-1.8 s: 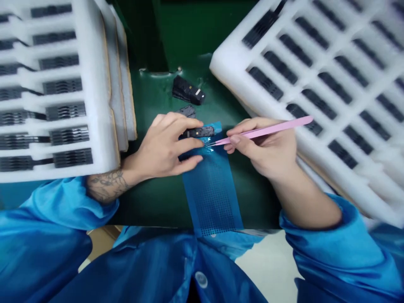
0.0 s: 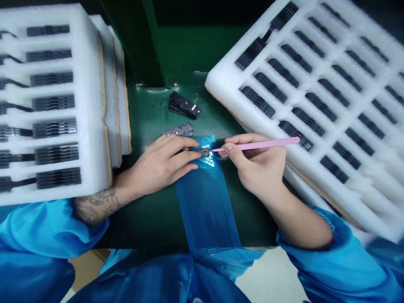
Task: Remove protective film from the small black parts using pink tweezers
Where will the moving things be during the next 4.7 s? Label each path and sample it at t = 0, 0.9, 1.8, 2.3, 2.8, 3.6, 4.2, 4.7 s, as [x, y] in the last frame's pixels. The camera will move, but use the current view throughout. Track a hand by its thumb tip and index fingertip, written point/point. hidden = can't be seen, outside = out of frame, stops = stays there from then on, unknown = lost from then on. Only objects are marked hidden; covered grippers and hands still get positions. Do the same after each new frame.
pink tweezers: [256, 146] [252, 146] [250, 151] [230, 156] [228, 156] [232, 156] [265, 163] [244, 162]
small black part: [197, 152] [197, 153] [199, 154] [190, 142] [188, 139] [185, 138] hidden hidden
left hand: [196, 168]/[199, 157] [195, 163]/[197, 160] [195, 164]/[201, 157] [176, 140]/[186, 137] [180, 140]/[182, 133] [186, 146]/[191, 142] [193, 158]/[198, 147] [198, 174]/[199, 163]
right hand: [223, 143]/[225, 143] [220, 145]/[222, 143] [226, 152]/[226, 147] [211, 156]/[215, 155] [213, 153]/[213, 153] [219, 156]/[217, 157] [255, 158]/[222, 142] [211, 175]/[213, 165]

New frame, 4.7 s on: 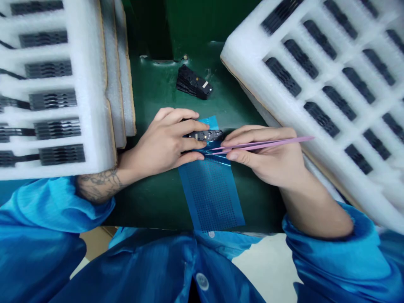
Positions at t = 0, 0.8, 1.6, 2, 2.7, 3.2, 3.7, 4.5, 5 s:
pink tweezers: [260, 146] [259, 143] [257, 143] [263, 141] [278, 137] [276, 134] [276, 134] [239, 147] [240, 139]
small black part: [207, 136] [208, 136] [208, 137] [208, 136] [211, 134] [210, 133] [210, 133] [209, 141] [188, 125]
left hand: [205, 159]/[206, 148] [206, 157]/[205, 148] [205, 156]/[206, 148] [204, 156]/[206, 147] [204, 159]/[211, 143] [203, 158]/[212, 143] [204, 158]/[212, 143] [200, 151]/[207, 148] [182, 136]/[186, 132]
right hand: [221, 159]/[223, 148] [218, 150]/[220, 146] [218, 149]/[221, 146] [223, 145]/[225, 143] [239, 128]/[239, 130] [240, 126]/[238, 129] [239, 125]/[237, 129] [219, 150]/[224, 148] [223, 146]/[221, 141]

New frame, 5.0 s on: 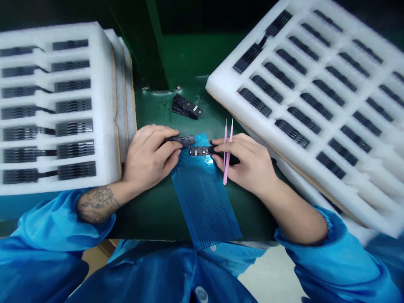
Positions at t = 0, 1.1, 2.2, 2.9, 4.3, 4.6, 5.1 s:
pink tweezers: [227, 151] [240, 159] [258, 154] [255, 153] [222, 156] [200, 149] [213, 154]
small black part: [202, 151] [201, 153] [204, 151] [204, 151] [186, 152] stops
left hand: [178, 151]/[181, 147] [199, 168]/[199, 162] [197, 168]/[201, 161] [197, 167]/[201, 161] [174, 157]/[180, 141] [176, 158]/[180, 146] [176, 157]/[178, 146]
right hand: [214, 158]/[211, 154] [209, 165]/[210, 161] [228, 147]/[228, 148] [226, 148]/[226, 148] [202, 151]/[203, 154] [186, 153]/[187, 149] [205, 151]/[199, 155]

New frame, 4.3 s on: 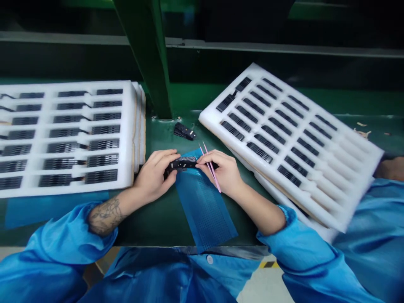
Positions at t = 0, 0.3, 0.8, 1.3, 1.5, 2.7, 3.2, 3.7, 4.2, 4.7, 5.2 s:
pink tweezers: [211, 167] [195, 163] [204, 166] [214, 159] [201, 170] [203, 177] [204, 177] [206, 171] [203, 203] [205, 164] [234, 175]
small stack of black parts: [183, 162] [181, 163] [185, 163] [199, 153] [184, 164] outside hidden hidden hidden hidden hidden
small black part: hidden hidden hidden hidden hidden hidden hidden outside [179, 181] [188, 159] [188, 156]
left hand: [174, 168]/[180, 156] [176, 170]/[180, 160] [175, 169]/[178, 160] [173, 169]/[179, 160] [177, 172]/[182, 159] outside outside outside [185, 184]/[177, 184] [179, 182]/[179, 171] [179, 168]/[184, 166]
right hand: [197, 164]/[197, 166] [184, 165]/[185, 162] [199, 164]/[194, 167] [208, 154]/[205, 158] [200, 167]/[194, 169] [193, 178]/[193, 173] [192, 177]/[193, 172] [195, 172]/[194, 169] [182, 198]/[193, 207] [197, 161]/[201, 167] [232, 169]/[209, 163]

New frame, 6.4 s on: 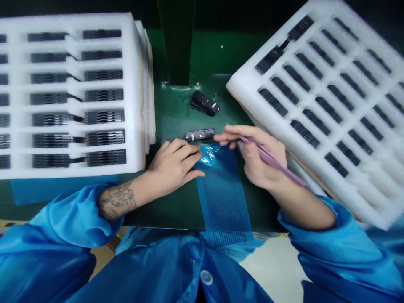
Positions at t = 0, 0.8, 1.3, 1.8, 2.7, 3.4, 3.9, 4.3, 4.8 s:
pink tweezers: [271, 160] [253, 163] [249, 162] [249, 162] [250, 161] [268, 140] [261, 137] [264, 138] [234, 156]
small black part: [200, 135] [200, 135] [200, 135] [200, 135] [200, 135] [209, 141] [209, 141] [210, 140] [212, 142]
left hand: [205, 174]/[202, 154] [204, 169]/[205, 159] [203, 169]/[205, 159] [204, 168]/[205, 159] [203, 166]/[205, 159] [203, 149]/[207, 145] [206, 150]/[205, 149] [204, 149]/[204, 148] [200, 148]/[202, 147]
right hand: [239, 145]/[219, 129] [217, 170]/[219, 165] [214, 168]/[215, 165] [213, 167]/[215, 165] [213, 166]/[217, 165] [232, 137]/[236, 140] [225, 135]/[228, 138] [228, 136]/[232, 137] [226, 147]/[222, 149]

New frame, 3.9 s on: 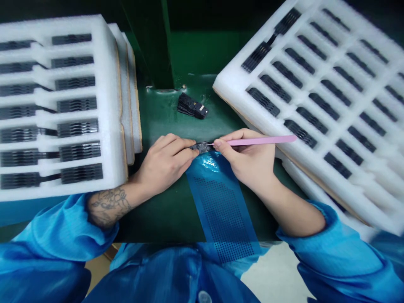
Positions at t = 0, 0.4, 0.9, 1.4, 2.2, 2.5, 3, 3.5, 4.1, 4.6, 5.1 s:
pink tweezers: [252, 141] [256, 142] [225, 163] [278, 173] [249, 167] [242, 168] [241, 169] [241, 168] [242, 169] [241, 168] [254, 155]
small black part: [198, 147] [199, 147] [201, 149] [210, 133] stops
small black part: hidden hidden hidden [193, 146] [198, 160] stops
left hand: [196, 157]/[195, 156] [195, 156]/[194, 155] [189, 155]/[191, 154] [196, 172]/[199, 154] [197, 176]/[196, 168] [198, 178]/[195, 167] [198, 176]/[195, 167] [198, 175]/[195, 166] [199, 176]/[196, 166] [199, 175]/[195, 167] [197, 173]/[198, 166]
right hand: [214, 140]/[219, 143] [218, 141]/[222, 142] [216, 153]/[211, 156] [251, 159]/[226, 143] [214, 178]/[212, 169] [211, 176]/[209, 171] [210, 176]/[208, 173] [210, 176]/[209, 173] [210, 176]/[209, 173] [210, 174]/[210, 174] [220, 155]/[221, 154]

